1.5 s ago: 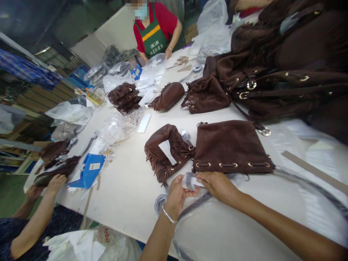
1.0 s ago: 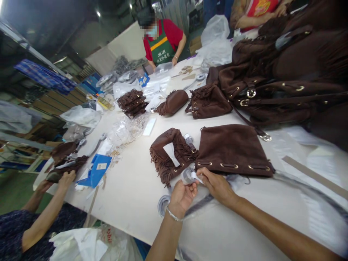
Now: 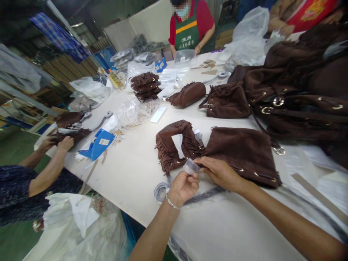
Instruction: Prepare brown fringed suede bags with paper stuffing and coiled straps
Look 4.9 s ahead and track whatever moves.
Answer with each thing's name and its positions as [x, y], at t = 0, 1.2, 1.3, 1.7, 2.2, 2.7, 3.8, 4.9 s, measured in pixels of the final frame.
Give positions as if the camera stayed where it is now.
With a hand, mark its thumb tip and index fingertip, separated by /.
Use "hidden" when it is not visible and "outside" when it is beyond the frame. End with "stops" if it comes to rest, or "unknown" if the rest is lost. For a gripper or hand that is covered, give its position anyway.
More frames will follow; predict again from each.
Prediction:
small coiled strap in plastic wrap: [191, 167] [199, 161] [201, 160] [206, 158] [205, 161] [206, 160] [200, 161] [200, 161]
left hand: [194, 174]/[196, 171] [196, 164]/[198, 159] [198, 164]/[200, 158] [207, 163]/[209, 155] [205, 161]/[205, 164] [205, 161]/[205, 162] [201, 162]/[199, 162] [201, 163]/[200, 164]
right hand: [203, 169]/[195, 164] [202, 162]/[202, 161] [202, 162]/[204, 161] [207, 163]/[209, 163] [206, 164]/[210, 159] [207, 161]/[212, 156] [205, 162]/[205, 164] [205, 163]/[206, 156]

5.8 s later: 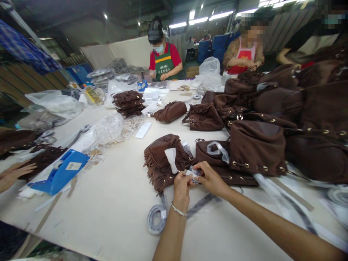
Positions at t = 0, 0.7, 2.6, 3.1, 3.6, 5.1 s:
small coiled strap in plastic wrap: [193, 174] [199, 172] hidden hidden [207, 176] hidden
left hand: [194, 175]/[190, 174] [198, 177]/[199, 175] unknown
right hand: [197, 177]/[194, 169] [200, 175]/[199, 168] outside unknown

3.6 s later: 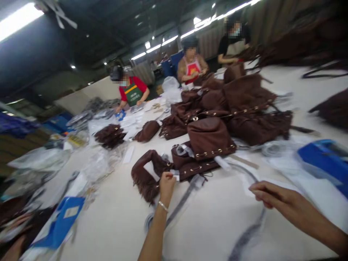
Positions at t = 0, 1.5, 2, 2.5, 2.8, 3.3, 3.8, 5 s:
small coiled strap in plastic wrap: [174, 175] hidden hidden [168, 173] [166, 179] [166, 179] [166, 180] [180, 198]
long strap in plastic sleeve: [251, 232] [251, 232] [251, 232] [251, 232] [251, 232] [251, 232] [251, 232] outside

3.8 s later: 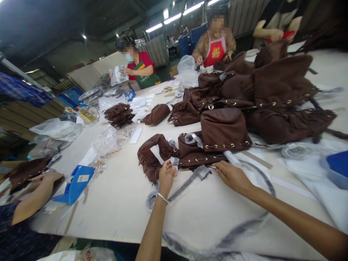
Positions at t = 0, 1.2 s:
small coiled strap in plastic wrap: [174, 163] [185, 182]
long strap in plastic sleeve: [245, 228] outside
left hand: [176, 167]/[172, 161] [192, 228]/[192, 214]
right hand: [218, 170]/[213, 167] [229, 212]/[221, 207]

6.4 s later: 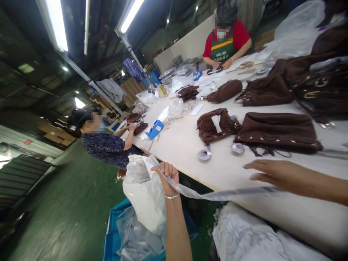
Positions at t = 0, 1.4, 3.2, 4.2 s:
long strap in plastic sleeve: [234, 194] [282, 176] [295, 213] outside
left hand: [154, 167]/[164, 172] [200, 190]/[207, 196] [212, 164]/[215, 168] [252, 185]/[243, 198]
right hand: [241, 178]/[232, 170] [239, 161]/[243, 163] [234, 151]/[232, 158] [271, 179]/[257, 179]

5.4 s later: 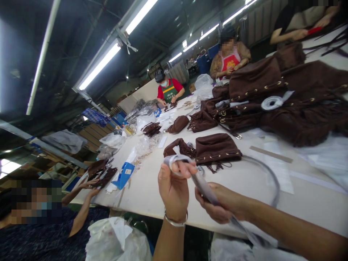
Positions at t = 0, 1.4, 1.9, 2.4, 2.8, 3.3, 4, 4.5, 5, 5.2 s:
long strap in plastic sleeve: [228, 216] [181, 231] [193, 237] [209, 228] [203, 188] [203, 189] [204, 175] [205, 168] [219, 169] [218, 161]
right hand: [199, 192]/[201, 202] [253, 248]/[233, 243] [217, 229]/[212, 232] [219, 219]/[197, 204] [212, 190]/[207, 188] [210, 191]/[209, 189] [213, 183]/[209, 184] [209, 183]/[208, 182] [212, 164]/[208, 160] [218, 154]/[214, 148]

